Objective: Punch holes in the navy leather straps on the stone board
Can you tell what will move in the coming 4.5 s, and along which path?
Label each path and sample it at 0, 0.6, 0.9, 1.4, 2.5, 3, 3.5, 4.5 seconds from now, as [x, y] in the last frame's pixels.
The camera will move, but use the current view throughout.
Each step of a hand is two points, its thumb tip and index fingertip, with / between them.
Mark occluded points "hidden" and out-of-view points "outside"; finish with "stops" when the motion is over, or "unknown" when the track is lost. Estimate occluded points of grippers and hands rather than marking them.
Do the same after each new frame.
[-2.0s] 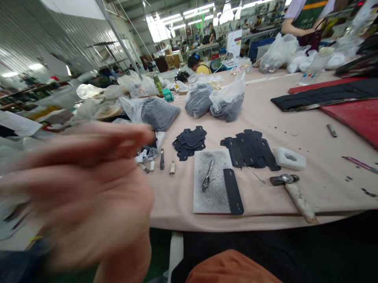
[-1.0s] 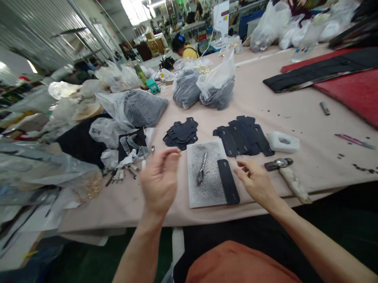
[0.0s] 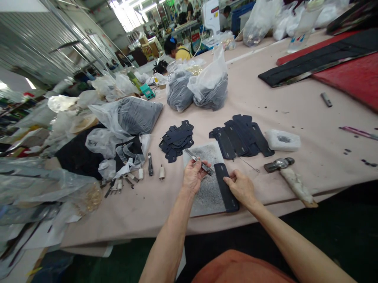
left hand: [202, 161]/[199, 160] [212, 162]/[207, 161] [212, 166]/[207, 162] [212, 165]/[209, 163] [211, 164]/[208, 161] [206, 165]/[206, 161] [208, 164]/[205, 161] [217, 166]/[217, 164]

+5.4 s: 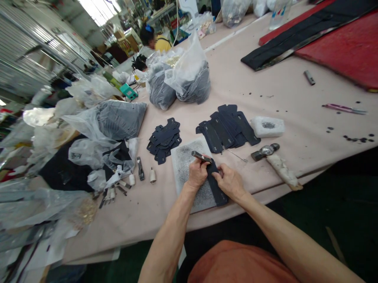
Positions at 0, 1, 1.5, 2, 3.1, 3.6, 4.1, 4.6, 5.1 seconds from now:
steel hole punch: [202, 158] [205, 157] [198, 160] [197, 160] [191, 159] [194, 159] [196, 161] stops
hammer with cloth-wrapped handle: [276, 164] [273, 166] [271, 169] [270, 168] [267, 170] stops
left hand: [206, 162]/[209, 159] [207, 163]/[209, 159] [205, 162]/[209, 160] [205, 162]/[208, 160] [204, 159]/[200, 159] [204, 160]/[200, 157] [202, 163]/[203, 161] [205, 163]/[204, 161] [205, 162]/[206, 159]
right hand: [215, 174]/[218, 171] [268, 174]/[275, 169] [263, 175]/[266, 173] [263, 174]/[265, 172] [214, 177]/[217, 165] [214, 176]/[215, 166] [211, 175]/[214, 164] [210, 173]/[213, 162] [210, 172]/[213, 160]

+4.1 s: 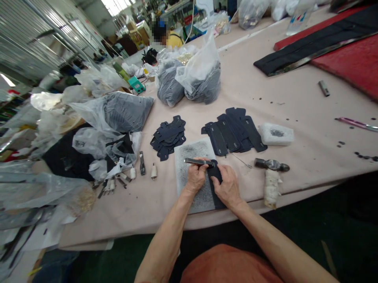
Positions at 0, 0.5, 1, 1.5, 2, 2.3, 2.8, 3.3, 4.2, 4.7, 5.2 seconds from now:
steel hole punch: [200, 162] [201, 162] [201, 160] [203, 161] [204, 157] [205, 157] [202, 159] [200, 160] [200, 156] [191, 156] [196, 156]
right hand: [214, 177]/[217, 166] [213, 175]/[216, 164] [212, 174]/[217, 163] [213, 174]/[217, 162] [228, 176]/[232, 163] [266, 182]/[282, 171] [263, 182]/[282, 172] [262, 181]/[280, 171] [261, 182]/[280, 171] [250, 180]/[254, 168] [218, 172]/[213, 164]

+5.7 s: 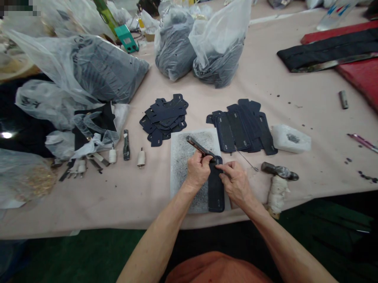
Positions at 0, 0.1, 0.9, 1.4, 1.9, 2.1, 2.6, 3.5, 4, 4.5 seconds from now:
steel hole punch: [201, 149] [200, 149] [195, 160] [192, 149] [204, 155] [207, 156] [204, 155] [207, 157] stops
left hand: [208, 156]/[208, 155] [208, 156]/[208, 155] [195, 160]/[201, 160] [205, 157]/[203, 155] [213, 161]/[216, 158] stops
right hand: [222, 175]/[216, 166] [222, 174]/[216, 164] [215, 174]/[212, 164] [219, 179]/[224, 168] [219, 178]/[223, 164] stops

